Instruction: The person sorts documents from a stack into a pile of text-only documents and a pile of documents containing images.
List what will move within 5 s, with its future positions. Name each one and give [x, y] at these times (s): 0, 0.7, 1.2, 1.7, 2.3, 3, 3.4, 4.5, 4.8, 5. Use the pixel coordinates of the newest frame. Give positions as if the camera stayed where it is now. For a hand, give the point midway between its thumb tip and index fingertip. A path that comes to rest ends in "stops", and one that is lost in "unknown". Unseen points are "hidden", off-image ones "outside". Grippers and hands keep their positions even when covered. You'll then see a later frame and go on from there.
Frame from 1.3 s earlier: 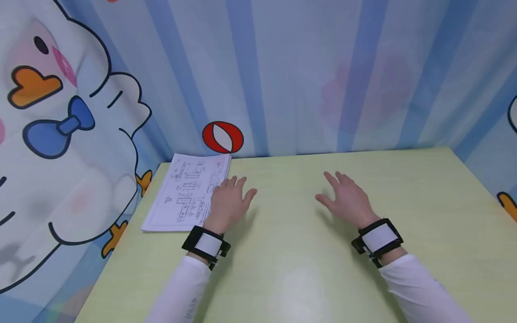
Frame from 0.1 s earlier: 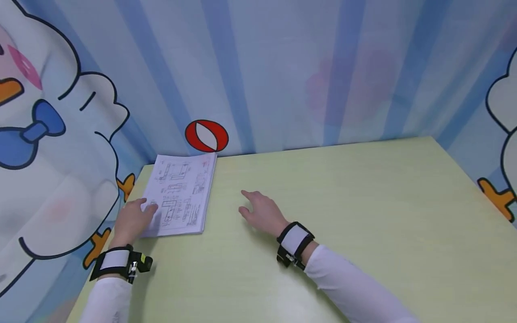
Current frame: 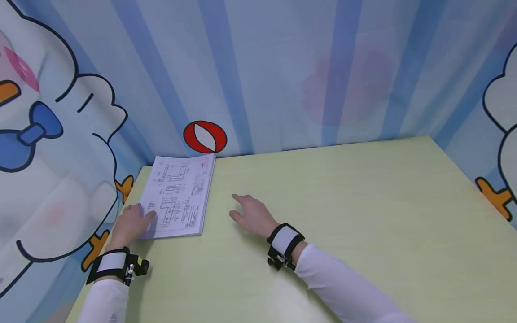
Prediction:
technical drawing sheet: [176, 195] [176, 195] [182, 193] [198, 190] [211, 174] [257, 160] [289, 160] [357, 178] [363, 179] [363, 180]
left hand: [156, 205] [163, 210] [170, 209] [182, 206] [186, 189] [237, 179] [265, 178] [323, 201] [329, 203] [329, 205]
right hand: [234, 200] [209, 203] [204, 204] [219, 198] [240, 189] [288, 176] [317, 175] [383, 186] unknown

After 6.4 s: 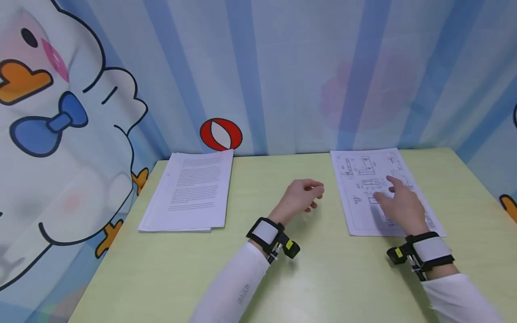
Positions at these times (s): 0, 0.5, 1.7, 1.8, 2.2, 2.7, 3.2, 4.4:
text-only sheet: [192, 188] [192, 188] [192, 188] [192, 188] [192, 188] [193, 189] [197, 189] [224, 172]
left hand: [319, 187] [291, 178] [189, 187] [184, 190] [175, 199] [176, 201] [181, 203] [197, 187]
right hand: [373, 182] [346, 174] [291, 177] [284, 178] [258, 183] [243, 193] [227, 196] [244, 192]

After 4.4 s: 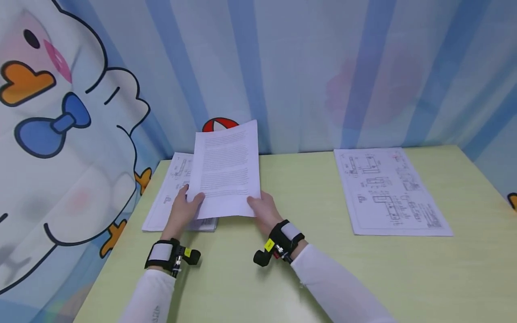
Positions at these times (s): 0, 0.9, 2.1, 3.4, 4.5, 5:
text-only sheet: [226, 171] [275, 167] [287, 191] stops
left hand: [200, 187] [247, 184] [256, 202] [227, 187] [181, 197] [182, 200]
right hand: [247, 191] [295, 189] [318, 198] [308, 193] [247, 189] [240, 194]

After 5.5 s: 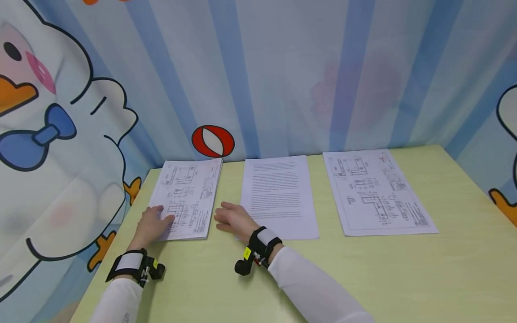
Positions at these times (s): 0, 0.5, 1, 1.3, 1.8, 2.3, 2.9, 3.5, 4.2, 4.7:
technical drawing sheet: [183, 197] [190, 198] [204, 197] [210, 190] [223, 174] [252, 169] [287, 165] [321, 162] [362, 174] [373, 187]
left hand: [174, 208] [181, 208] [190, 206] [188, 203] [202, 190] [230, 186] [264, 185] [295, 187] [326, 199] [338, 209]
right hand: [222, 203] [215, 205] [224, 202] [234, 201] [252, 190] [280, 186] [313, 181] [349, 176] unknown

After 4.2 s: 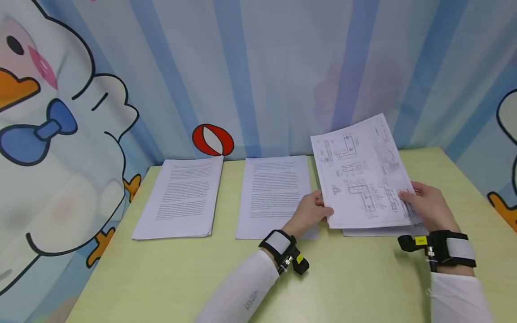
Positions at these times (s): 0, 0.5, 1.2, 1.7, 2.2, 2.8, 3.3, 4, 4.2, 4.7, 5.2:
technical drawing sheet: [362, 175] [373, 188] [375, 191] stops
left hand: [326, 199] [338, 209] [337, 219] [339, 213] [327, 202] [277, 190] [227, 184] [179, 193] [176, 198] [173, 201] [176, 203]

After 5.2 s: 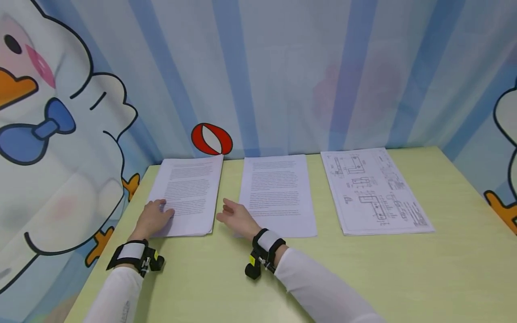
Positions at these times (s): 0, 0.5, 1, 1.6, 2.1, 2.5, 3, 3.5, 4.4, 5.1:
text-only sheet: [183, 194] [191, 194] [197, 194] [205, 194] [215, 184] [231, 165] [267, 172] [278, 186] [276, 196] [275, 196]
left hand: [175, 202] [180, 203] [185, 202] [188, 201] [190, 188] [208, 181] [240, 186] [251, 197] [242, 197] [229, 191]
right hand: [224, 202] [218, 199] [222, 201] [226, 199] [243, 190] [262, 184] [290, 195] [298, 205] [306, 202] [308, 195]

